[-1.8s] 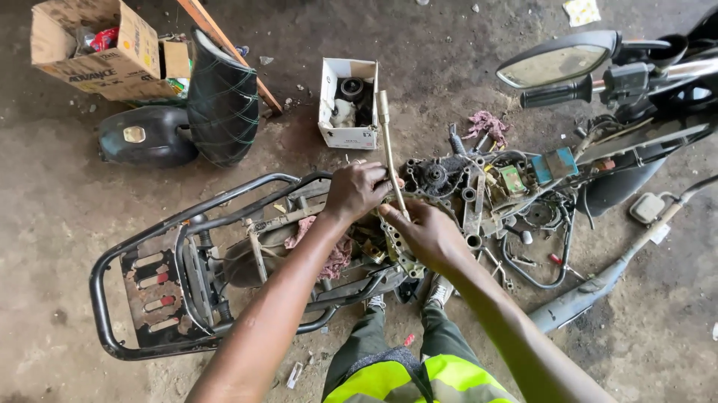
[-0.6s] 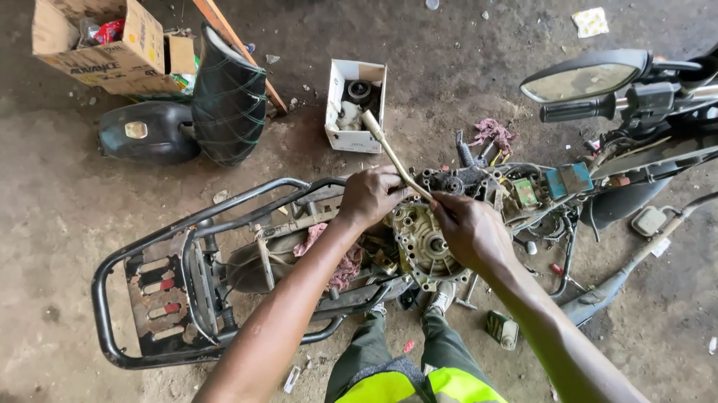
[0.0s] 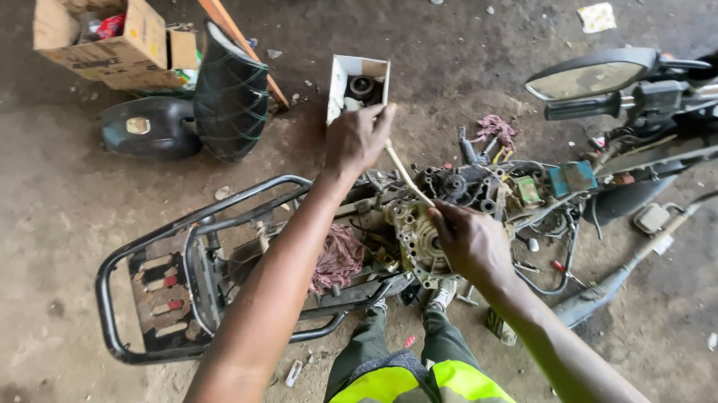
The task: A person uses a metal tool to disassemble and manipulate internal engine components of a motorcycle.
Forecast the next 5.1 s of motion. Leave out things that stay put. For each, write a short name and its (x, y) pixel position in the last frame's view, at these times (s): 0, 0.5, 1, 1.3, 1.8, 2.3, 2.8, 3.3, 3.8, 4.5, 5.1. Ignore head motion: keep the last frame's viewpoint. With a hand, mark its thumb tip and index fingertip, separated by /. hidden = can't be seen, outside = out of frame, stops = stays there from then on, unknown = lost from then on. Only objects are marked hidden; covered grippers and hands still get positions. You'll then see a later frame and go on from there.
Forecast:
Y-shaped metal socket wrench: (424, 198) (419, 203) (379, 177) (386, 181) (393, 201) (396, 214) (397, 224) (392, 218) (395, 217) (404, 240) (403, 229)
left hand: (397, 111)/(387, 133) (378, 110)/(376, 143) (377, 229)/(383, 209) (351, 221)/(363, 215) (333, 214)/(339, 218) (336, 188)/(340, 200) (327, 172)/(336, 188) (324, 170)/(334, 188) (317, 184)/(334, 202) (363, 231)/(342, 233) (366, 229)/(347, 233)
right hand: (429, 216)/(429, 207) (427, 218)/(427, 218) (350, 136)/(374, 151) (379, 161)/(395, 195) (394, 184)/(392, 215) (402, 206)/(389, 210) (420, 198)/(402, 209) (422, 204)/(401, 214) (416, 198)/(404, 215) (427, 221)/(409, 241) (429, 199)/(432, 231)

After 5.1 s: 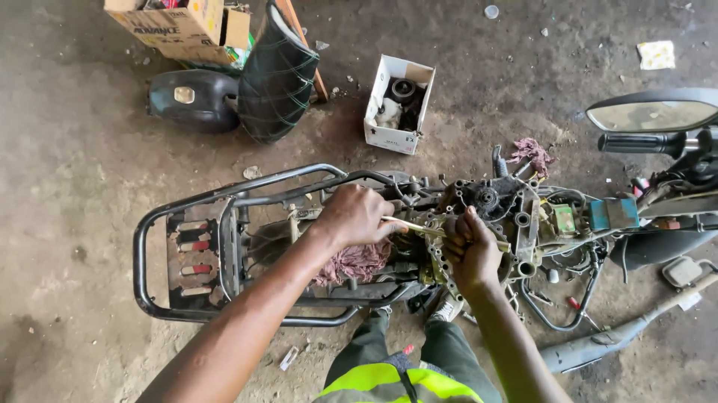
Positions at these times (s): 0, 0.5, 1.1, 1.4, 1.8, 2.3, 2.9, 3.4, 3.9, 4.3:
Y-shaped metal socket wrench: (440, 232) (410, 226) (401, 234) (420, 216) (426, 219) (430, 221) (421, 223) (433, 217) (430, 218) (425, 218)
left hand: (403, 226)/(382, 227) (427, 267)/(420, 277) (424, 249)/(415, 243) (426, 225)/(418, 231) (419, 231)/(417, 234) (427, 230)/(418, 233) (429, 233)/(430, 229) (428, 225)/(424, 228) (426, 231)/(423, 231) (425, 231)/(418, 229)
right hand: (472, 207)/(470, 239) (372, 176)/(396, 199) (360, 253)/(367, 244) (451, 246)/(458, 251) (413, 255)/(416, 262) (455, 252)/(456, 259) (415, 224)/(395, 235) (457, 241)/(457, 249) (446, 210)/(423, 212) (432, 209)/(412, 214)

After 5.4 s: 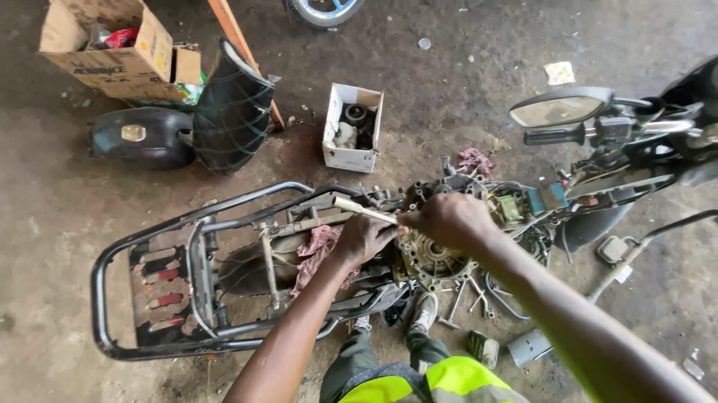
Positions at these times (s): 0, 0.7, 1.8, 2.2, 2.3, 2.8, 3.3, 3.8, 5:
Y-shaped metal socket wrench: (398, 222) (405, 198) (479, 196) (430, 183) (423, 184) (396, 206) (422, 203) (417, 205) (409, 196)
left hand: (396, 232)/(392, 233) (387, 241)/(387, 225) (400, 231)/(391, 240) (395, 238)/(392, 223) (394, 236)/(392, 224) (396, 207)/(403, 195) (415, 213)/(416, 214) (412, 210)/(412, 211) (405, 206)/(409, 207)
right hand: (401, 221)/(427, 234) (404, 214)/(417, 216) (459, 202)/(451, 207) (414, 195)/(422, 206) (410, 197)/(421, 206) (397, 212)/(397, 212) (457, 200)/(456, 199) (421, 173)/(407, 166) (415, 184)/(398, 186)

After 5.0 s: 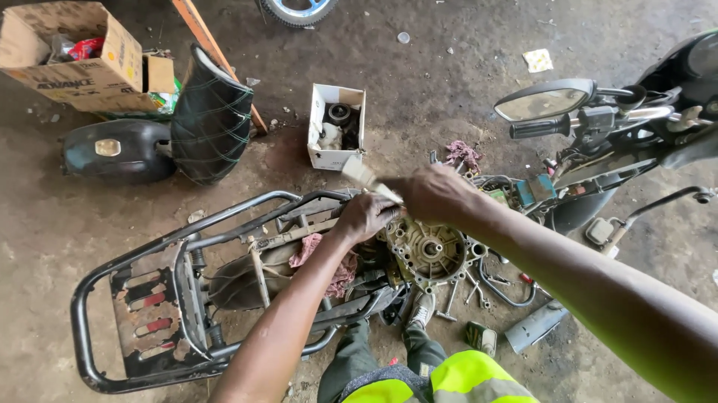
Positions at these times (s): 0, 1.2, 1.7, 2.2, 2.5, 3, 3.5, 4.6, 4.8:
Y-shaped metal socket wrench: (399, 201) (402, 207) (404, 200) (405, 206) (390, 199) (412, 187) (457, 203) (492, 230) (486, 234)
left hand: (396, 211)/(400, 212) (389, 212)/(393, 207) (400, 210)/(400, 217) (404, 211)/(403, 210) (389, 204)/(387, 208) (386, 211)/(392, 211) (387, 210)/(376, 210) stops
right hand: (405, 190)/(388, 192) (429, 214)/(426, 220) (418, 192)/(409, 192) (396, 216)/(403, 199) (403, 198)/(395, 177) (404, 205)/(413, 200) (444, 209)/(439, 208) (484, 222)/(475, 217) (479, 227)/(470, 222)

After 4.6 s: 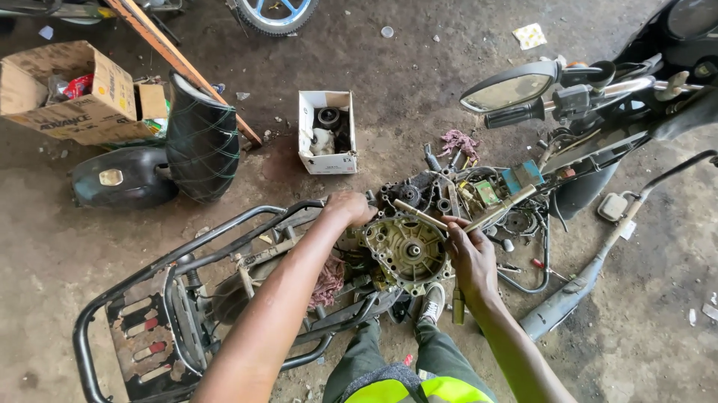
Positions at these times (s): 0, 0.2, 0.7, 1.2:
Y-shaped metal socket wrench: (460, 232) (455, 236) (468, 247) (468, 300)
small metal bolt: hidden hidden (381, 208) (414, 318)
left hand: (374, 210)/(360, 210) (369, 217)/(359, 214) (375, 207)/(371, 216) (394, 296)/(409, 306)
right hand: (451, 224)/(443, 219) (447, 230)/(440, 225) (471, 237)/(451, 226) (463, 293)/(459, 281)

